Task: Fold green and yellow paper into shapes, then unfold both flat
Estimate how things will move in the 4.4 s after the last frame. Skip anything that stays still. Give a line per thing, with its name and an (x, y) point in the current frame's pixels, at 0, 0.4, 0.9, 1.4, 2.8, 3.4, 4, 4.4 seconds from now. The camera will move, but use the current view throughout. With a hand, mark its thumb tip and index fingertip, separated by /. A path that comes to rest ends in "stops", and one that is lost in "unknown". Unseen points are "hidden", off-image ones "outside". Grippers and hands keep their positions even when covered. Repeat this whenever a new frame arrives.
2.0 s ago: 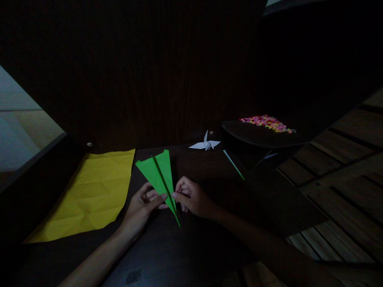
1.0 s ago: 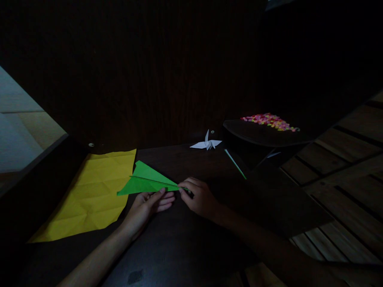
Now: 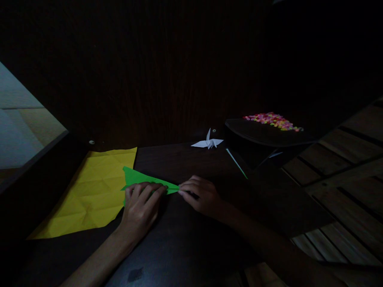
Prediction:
green paper airplane: (145, 185) (150, 191) (154, 195) (155, 195) (154, 196) (157, 197) (177, 194) (178, 196)
left hand: (159, 195)/(167, 189) (158, 197)/(168, 191) (160, 200)/(171, 195) (160, 200)/(172, 194) (162, 200)/(172, 194) (166, 202)/(173, 194) (169, 203)/(169, 207) (170, 203)/(168, 209)
right hand: (182, 192)/(178, 193) (192, 185)/(187, 191) (197, 179)/(192, 187) (197, 177)/(196, 185) (193, 182)/(192, 184) (191, 182)/(191, 187) (203, 169)/(201, 172) (201, 177)/(199, 179)

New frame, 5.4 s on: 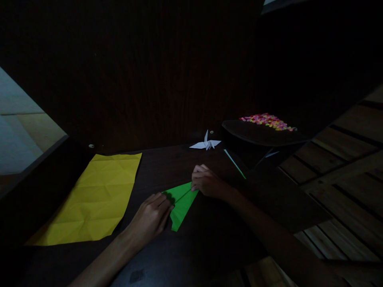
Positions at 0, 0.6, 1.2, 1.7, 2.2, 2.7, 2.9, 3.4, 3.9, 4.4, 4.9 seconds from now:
green paper airplane: (180, 199) (178, 198) (174, 199) (174, 199) (173, 197) (171, 197) (171, 197) (170, 200) (171, 202) (179, 209) (181, 213)
left hand: (171, 207)/(171, 213) (167, 205)/(167, 211) (166, 204)/(166, 210) (165, 204)/(164, 209) (163, 200)/(162, 206) (163, 199)/(162, 205) (164, 199)/(163, 203) (165, 201)/(167, 205) (166, 204)/(167, 208) (171, 212)/(182, 205) (173, 216)/(177, 187)
right hand: (190, 189)/(194, 190) (198, 177)/(199, 181) (198, 178)/(199, 183) (200, 174)/(200, 181) (202, 172)/(203, 178) (199, 176)/(200, 180) (198, 176)/(199, 180) (191, 183)/(190, 186) (192, 180)/(192, 182) (182, 189)/(179, 184) (180, 200)/(174, 187)

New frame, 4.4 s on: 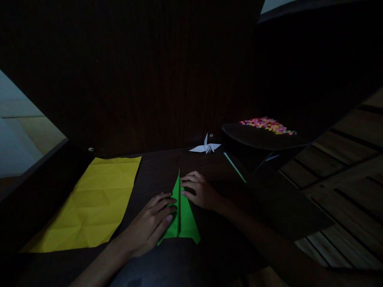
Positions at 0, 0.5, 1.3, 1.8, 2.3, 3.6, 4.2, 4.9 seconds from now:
left hand: (170, 217)/(182, 210) (172, 221)/(176, 191) (172, 216)/(178, 191) (174, 217)/(181, 194) (174, 218)/(181, 193) (175, 218)/(178, 191) (175, 218)/(177, 189) (179, 219)/(178, 188)
right hand: (181, 193)/(179, 188) (179, 205)/(173, 191) (180, 195)/(172, 187) (181, 192)/(171, 177) (180, 191)/(170, 178) (180, 225)/(172, 190) (184, 231)/(173, 191) (184, 231)/(173, 191)

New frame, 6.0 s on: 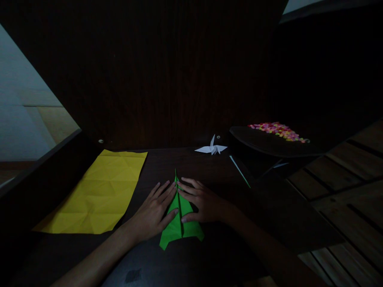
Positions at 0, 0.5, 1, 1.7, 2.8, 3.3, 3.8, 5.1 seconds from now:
green paper airplane: (180, 215) (180, 216) (182, 215) (179, 215) (182, 215) (186, 225) (187, 203) (191, 175)
left hand: (176, 212)/(181, 187) (176, 211)/(182, 189) (176, 210)/(181, 188) (173, 202)/(179, 187) (171, 195)/(172, 185) (171, 193)/(169, 178) (163, 188)/(161, 181) (157, 184)/(157, 180)
right hand: (182, 226)/(175, 190) (180, 217)/(174, 192) (182, 205)/(174, 193) (186, 193)/(179, 189) (186, 191)/(184, 187) (182, 199)/(179, 194) (195, 178)/(192, 178) (203, 173)/(199, 175)

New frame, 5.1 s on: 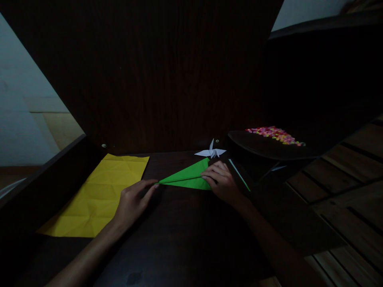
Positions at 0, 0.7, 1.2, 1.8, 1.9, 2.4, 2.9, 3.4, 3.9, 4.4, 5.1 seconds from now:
green paper airplane: (191, 178) (189, 181) (189, 181) (188, 179) (188, 179) (188, 179) (187, 189) (189, 187) (184, 177) (189, 169) (181, 163)
left hand: (159, 187)/(159, 183) (153, 192)/(155, 190) (150, 188)/(147, 191) (142, 187)/(147, 187) (142, 188)/(146, 188) (149, 184)/(150, 183) (160, 196)/(159, 199) (167, 196)/(166, 199) (189, 186)/(184, 192) (184, 184)/(187, 187) (184, 202)/(187, 206)
right hand: (203, 175)/(199, 178) (202, 180)/(201, 180) (203, 178)/(203, 181) (203, 177)/(202, 180) (203, 177)/(202, 180) (202, 177)/(201, 178) (197, 184)/(197, 184) (197, 183)/(194, 180) (203, 178)/(201, 181) (192, 183)/(195, 183) (202, 169)/(202, 170)

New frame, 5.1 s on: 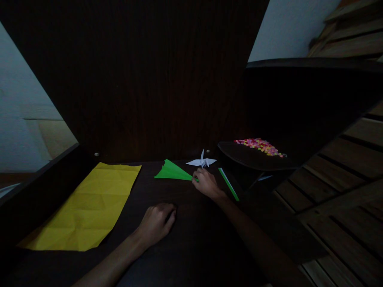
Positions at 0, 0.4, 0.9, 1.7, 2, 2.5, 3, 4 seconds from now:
green paper airplane: (172, 172) (173, 171) (170, 170) (178, 171) (178, 171) (181, 170) stops
creased yellow paper sheet: (92, 206) (92, 206) (92, 206) (92, 206) (92, 206) (92, 206) (90, 206) (126, 219)
left hand: (173, 212)/(176, 216) (173, 214)/(176, 215) (174, 215)/(177, 215) (173, 214)/(176, 216) (173, 216)/(176, 216) (174, 217)/(175, 218) (127, 183)/(135, 174) (131, 188)/(134, 183)
right hand: (193, 179)/(193, 179) (195, 174)/(194, 176) (188, 171)/(187, 171) (193, 178)/(194, 177) (194, 178)/(194, 176) (194, 175)/(194, 174) (174, 200)/(173, 198) (144, 220)/(148, 197)

